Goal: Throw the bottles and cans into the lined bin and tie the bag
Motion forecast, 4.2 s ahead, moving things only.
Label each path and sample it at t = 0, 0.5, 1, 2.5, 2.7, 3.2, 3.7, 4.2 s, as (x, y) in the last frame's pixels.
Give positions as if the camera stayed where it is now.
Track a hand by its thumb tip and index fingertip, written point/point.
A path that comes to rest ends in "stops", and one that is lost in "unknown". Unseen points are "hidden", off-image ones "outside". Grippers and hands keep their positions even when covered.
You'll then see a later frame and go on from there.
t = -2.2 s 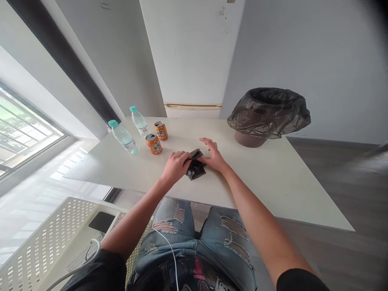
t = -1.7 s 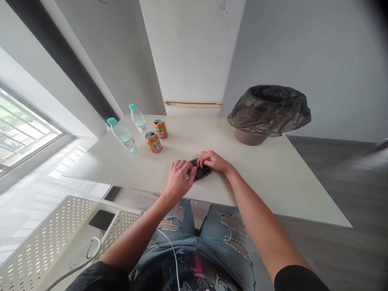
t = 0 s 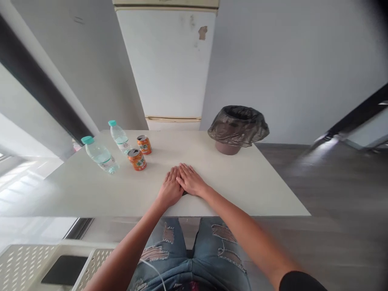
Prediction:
spare black trash bag: (184, 192) (182, 183) (190, 183) (261, 192) stops
mauve plastic bin: (232, 137) (232, 137) (232, 137) (217, 145) (191, 156) (182, 159) stops
translucent black bin liner: (238, 126) (238, 126) (238, 126) (221, 130) (190, 142) (177, 146) stops
clear bottle with teal cap: (101, 155) (101, 155) (101, 155) (101, 155) (101, 155) (101, 155) (94, 159) (188, 97)
left hand: (182, 183)/(182, 169) (160, 168)/(165, 175) unknown
right hand: (177, 178)/(179, 167) (185, 169)/(181, 157) (185, 185)/(183, 171) (217, 132)/(219, 131) (194, 145)/(196, 145) (114, 138)/(122, 131) (80, 147)/(81, 150) (191, 68)/(199, 69)

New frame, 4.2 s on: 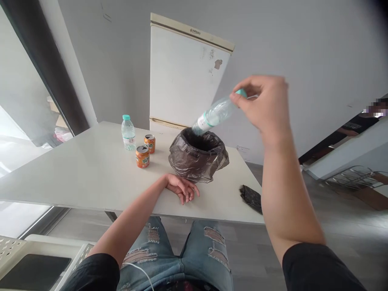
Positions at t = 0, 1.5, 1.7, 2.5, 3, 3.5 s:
clear bottle with teal cap: (217, 112) (188, 142) stops
clear bottle with teal cap: (129, 133) (119, 133) (110, 109) (205, 142) stops
left hand: (186, 196)/(198, 197) (187, 198)/(191, 200) (185, 197)/(195, 198) (187, 196)/(197, 197) (187, 197)/(195, 199) (187, 197)/(189, 199)
right hand: (227, 94)/(230, 96) (116, 120)/(117, 124) (129, 99)/(120, 92) (206, 139)/(204, 135) (159, 138)/(157, 137) (141, 155)/(137, 152)

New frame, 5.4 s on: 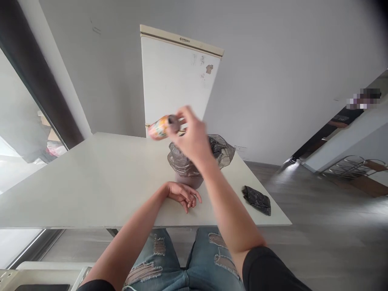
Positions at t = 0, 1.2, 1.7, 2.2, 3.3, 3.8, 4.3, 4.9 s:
translucent black bin liner: (203, 154) hidden (194, 154) (193, 154) (193, 153) (196, 153) (195, 152) (201, 149)
left hand: (192, 202)/(200, 202) (186, 199)/(184, 195) (163, 157)/(159, 167) (165, 157)/(163, 166) (163, 157)/(161, 168) (161, 155)/(166, 157) (161, 149)/(163, 154) (147, 122)/(152, 127)

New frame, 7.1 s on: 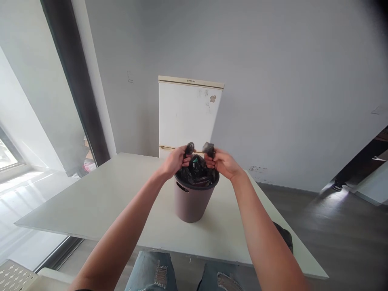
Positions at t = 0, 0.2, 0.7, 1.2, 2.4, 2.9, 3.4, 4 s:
translucent black bin liner: (198, 165) (198, 166) (196, 171) (196, 172) (195, 174) (192, 170) (189, 169) (204, 146)
left hand: (189, 149)/(191, 152) (196, 153)/(196, 154) (193, 156)/(199, 155) (201, 157)/(198, 164) (194, 171)/(189, 172) (190, 155)/(190, 159) (189, 154)/(190, 153) (175, 195)/(169, 186)
right hand: (209, 154)/(208, 154) (200, 151)/(202, 154) (195, 162)/(197, 163) (195, 160)/(201, 160) (195, 170)/(194, 166) (199, 165)/(199, 168) (193, 176)/(195, 170) (229, 127)/(222, 128)

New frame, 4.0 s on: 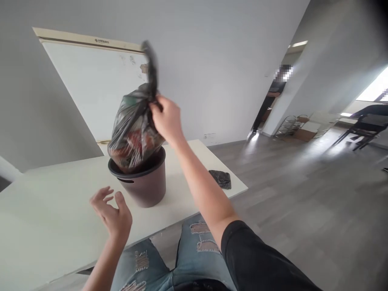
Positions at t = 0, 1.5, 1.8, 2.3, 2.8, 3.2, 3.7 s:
spare black trash bag: (220, 179) (142, 218) (168, 225) (170, 215) (163, 223) (136, 242) (167, 267)
translucent black bin liner: (137, 129) (199, 176) stops
left hand: (122, 193)/(111, 188) (135, 226)/(138, 224) (168, 230)/(165, 229) (139, 222)/(140, 215) (144, 232)/(144, 242) (103, 228)/(100, 227) (129, 251)/(131, 247)
right hand: (154, 101)/(150, 104) (231, 175)/(236, 173) (180, 238)/(181, 218) (195, 220)/(195, 218) (197, 214)/(196, 227) (193, 224)/(189, 228) (214, 196)/(212, 196)

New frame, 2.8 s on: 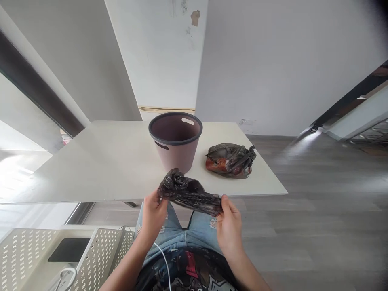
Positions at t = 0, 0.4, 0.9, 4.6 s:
spare black trash bag: (189, 193) (167, 199) (191, 230) (158, 161)
left hand: (170, 193)/(168, 201) (139, 179)/(137, 177) (157, 204)/(159, 201) (107, 204)/(92, 189)
right hand: (221, 197)/(216, 207) (216, 204)/(211, 206) (246, 187)/(241, 185) (163, 146)/(168, 147)

